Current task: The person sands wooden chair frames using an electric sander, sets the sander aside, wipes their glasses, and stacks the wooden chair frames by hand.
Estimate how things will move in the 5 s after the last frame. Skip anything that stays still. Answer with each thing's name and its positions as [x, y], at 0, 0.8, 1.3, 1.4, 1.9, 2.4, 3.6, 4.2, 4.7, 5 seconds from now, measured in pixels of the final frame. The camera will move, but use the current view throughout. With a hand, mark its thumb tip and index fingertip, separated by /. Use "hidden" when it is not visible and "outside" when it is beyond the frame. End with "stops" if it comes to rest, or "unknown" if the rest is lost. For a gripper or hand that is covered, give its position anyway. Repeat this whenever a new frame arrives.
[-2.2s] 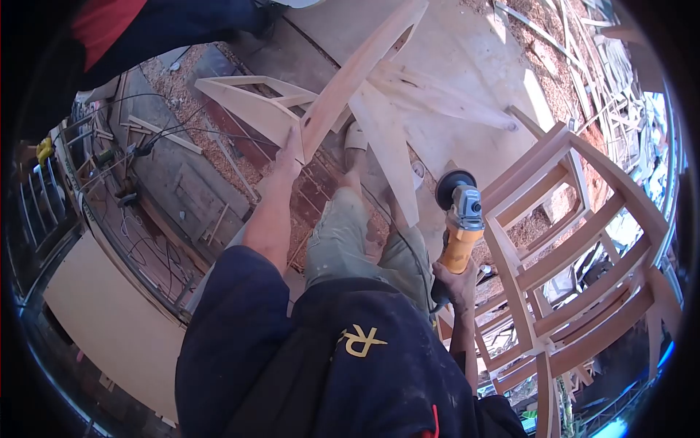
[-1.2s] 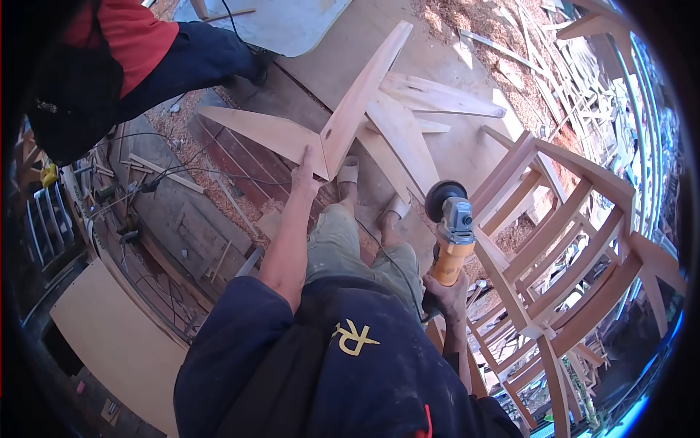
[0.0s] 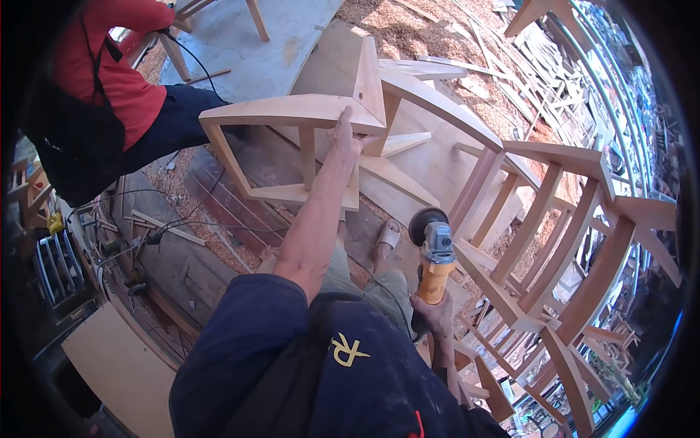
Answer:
orange electric disc sander: [435, 269] [431, 269] [432, 255] [427, 246] [394, 189] [387, 174] [398, 176] [399, 186] [412, 192] [416, 189]
pale wooden chair frame: [345, 140] [350, 122] [346, 116] [349, 119] [339, 118] [330, 116] [346, 123] [353, 137] [359, 151] [354, 159]
left hand: [347, 106]/[346, 111] [357, 68]/[360, 74] [367, 56]/[368, 67] [367, 54]/[369, 65] [364, 51]/[366, 56] [355, 59]/[345, 62] [337, 142]/[330, 142] [338, 160]/[331, 163] [347, 179]/[341, 182] [349, 180]/[343, 183]
right hand: [411, 300]/[420, 288] [410, 299]/[418, 284] [409, 283]/[416, 275] [405, 273]/[411, 268] [376, 196]/[377, 198] [368, 179]/[370, 183] [380, 188]/[385, 189] [381, 195]/[385, 197] [394, 205]/[400, 205] [399, 205]/[405, 204]

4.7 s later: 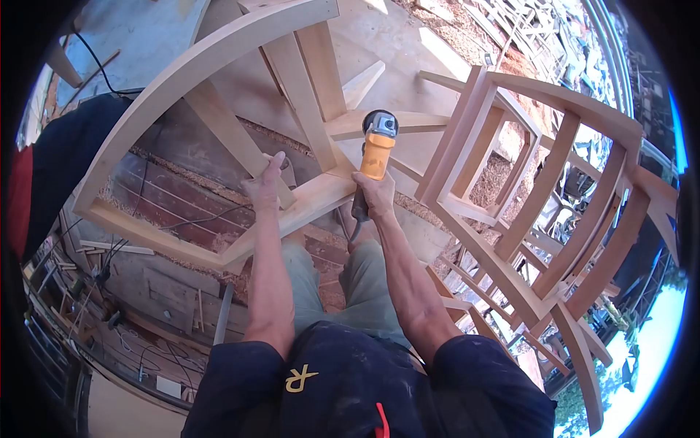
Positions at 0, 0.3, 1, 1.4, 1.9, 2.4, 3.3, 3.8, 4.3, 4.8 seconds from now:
orange electric disc sander: [376, 152] [381, 148] [378, 148] [382, 120] [396, 127] [388, 123] [395, 120] [414, 150] [423, 146] [423, 189]
pale wooden chair frame: [290, 109] [285, 123] [269, 125] [269, 117] [260, 135] [259, 129] [270, 154] [263, 141] [276, 141] [290, 155]
left hand: [280, 154]/[272, 161] [283, 155]/[275, 162] [249, 117]/[255, 120] [234, 112]/[239, 122] [230, 135]/[239, 148] [211, 120]/[231, 128] [264, 180]/[265, 178] [326, 241]/[307, 221] [322, 248]/[313, 227] [302, 263]/[288, 240]
right hand: [354, 175]/[362, 170] [361, 174]/[368, 169] [361, 174]/[368, 169] [368, 148]/[376, 144] [384, 157]/[391, 147] [373, 157]/[380, 145] [377, 147]/[380, 144] [398, 173]/[402, 171] [404, 172]/[408, 170] [401, 217]/[404, 209]

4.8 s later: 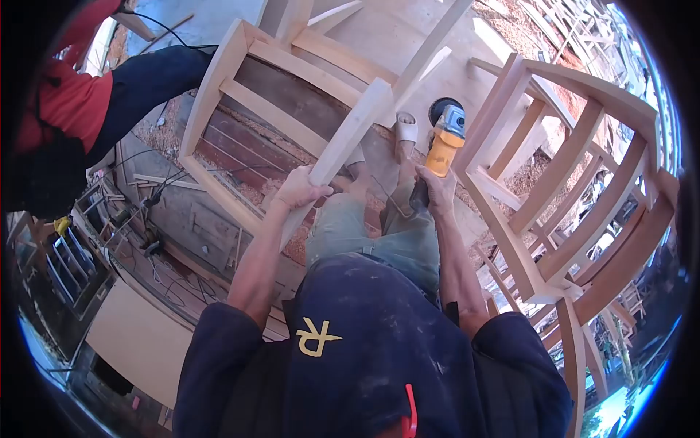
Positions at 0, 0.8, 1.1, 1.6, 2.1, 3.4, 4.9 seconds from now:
orange electric disc sander: [444, 147] [464, 120] [470, 82] [444, 42] [431, 25] [427, 0] [457, 168]
pale wooden chair frame: [334, 104] [336, 96] [314, 93] [285, 86] [339, 68] [346, 54] [376, 45]
left hand: [329, 191]/[322, 173] [349, 185]/[337, 167] [335, 198]/[328, 184] [309, 195]/[301, 186] [299, 167]/[276, 162] [256, 81]/[262, 91] unknown
right hand: [420, 167]/[426, 164] [444, 135]/[441, 133] [448, 95]/[446, 94] [425, 49]/[423, 52] [416, 36]/[415, 39] [405, 12]/[407, 15] [433, 192]/[436, 184]

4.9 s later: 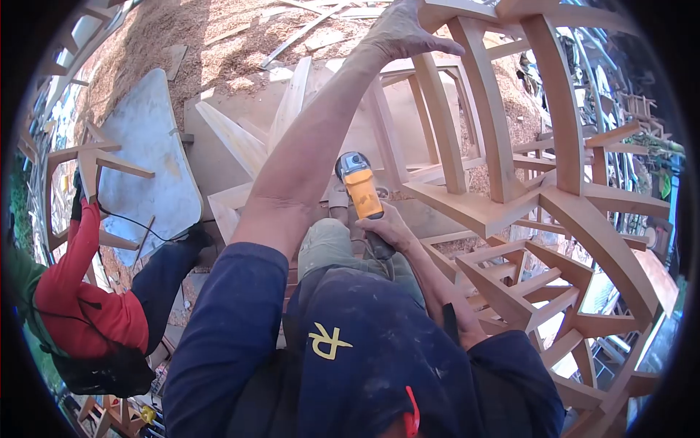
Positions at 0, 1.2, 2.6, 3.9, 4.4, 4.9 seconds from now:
orange electric disc sander: [363, 195] [398, 169] [383, 181] [296, 227] [287, 256] [336, 204]
pale wooden chair frame: [254, 175] [254, 175] [263, 186] [278, 181] stops
left hand: [461, 52]/outside [436, 1]/outside [286, 167]/[286, 172] [299, 237]/[305, 219] [281, 272]/[289, 251] [262, 226]/[237, 229]
right hand: [359, 224]/[363, 216] [395, 200]/[396, 194] [391, 204]/[396, 202] [316, 247]/[316, 235] [304, 275]/[305, 265] [345, 233]/[350, 226]

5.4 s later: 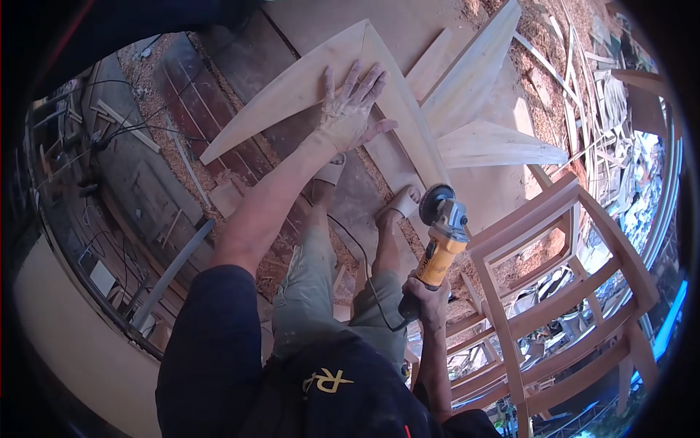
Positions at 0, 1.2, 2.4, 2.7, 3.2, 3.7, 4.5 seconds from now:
orange electric disc sander: [442, 250] [437, 235] [236, 173] [261, 152] [349, 86] [352, 77] [308, 119]
left hand: [393, 124]/[385, 73] [420, 231]/[438, 236] [254, 180]/[257, 170] [281, 161]/[285, 152] [373, 104]/[368, 92] [370, 100]/[367, 85] [329, 139]/[330, 126]
right hand: [411, 279]/[415, 275] [409, 269]/[414, 255] [253, 210]/[256, 174] [274, 189]/[280, 158] [345, 136]/[363, 124] [351, 129]/[367, 120] [299, 167]/[317, 135]

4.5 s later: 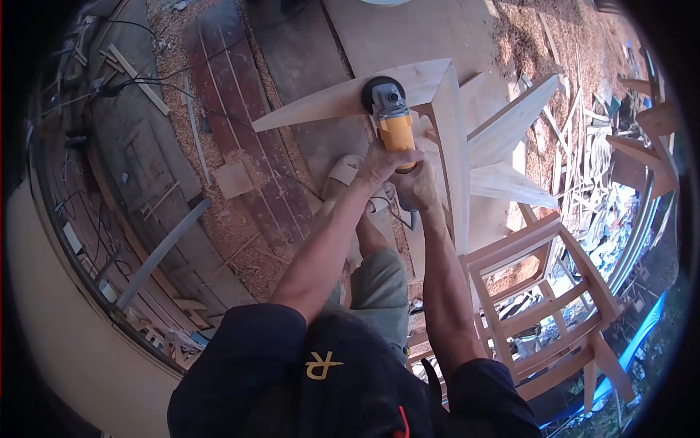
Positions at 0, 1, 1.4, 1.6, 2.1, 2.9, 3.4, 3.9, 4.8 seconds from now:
orange electric disc sander: [396, 129] [441, 176] [442, 138] [427, 142] [446, 120] [441, 157] [435, 254] [433, 258] [420, 131]
left hand: [417, 153]/[410, 141] [450, 205]/[444, 192] [451, 166]/[446, 155] [446, 171]/[440, 157] [461, 153]/[453, 143] [449, 185]/[444, 173] [431, 276]/[431, 262] [425, 281]/[424, 264] [427, 162]/[427, 151]
right hand: [381, 170]/[395, 144] [415, 195]/[430, 189] [416, 157]/[435, 149] [410, 163]/[430, 154] [423, 143]/[437, 141] [417, 169]/[431, 167] [411, 256]/[421, 253] [404, 259]/[413, 257] [394, 145]/[414, 144]

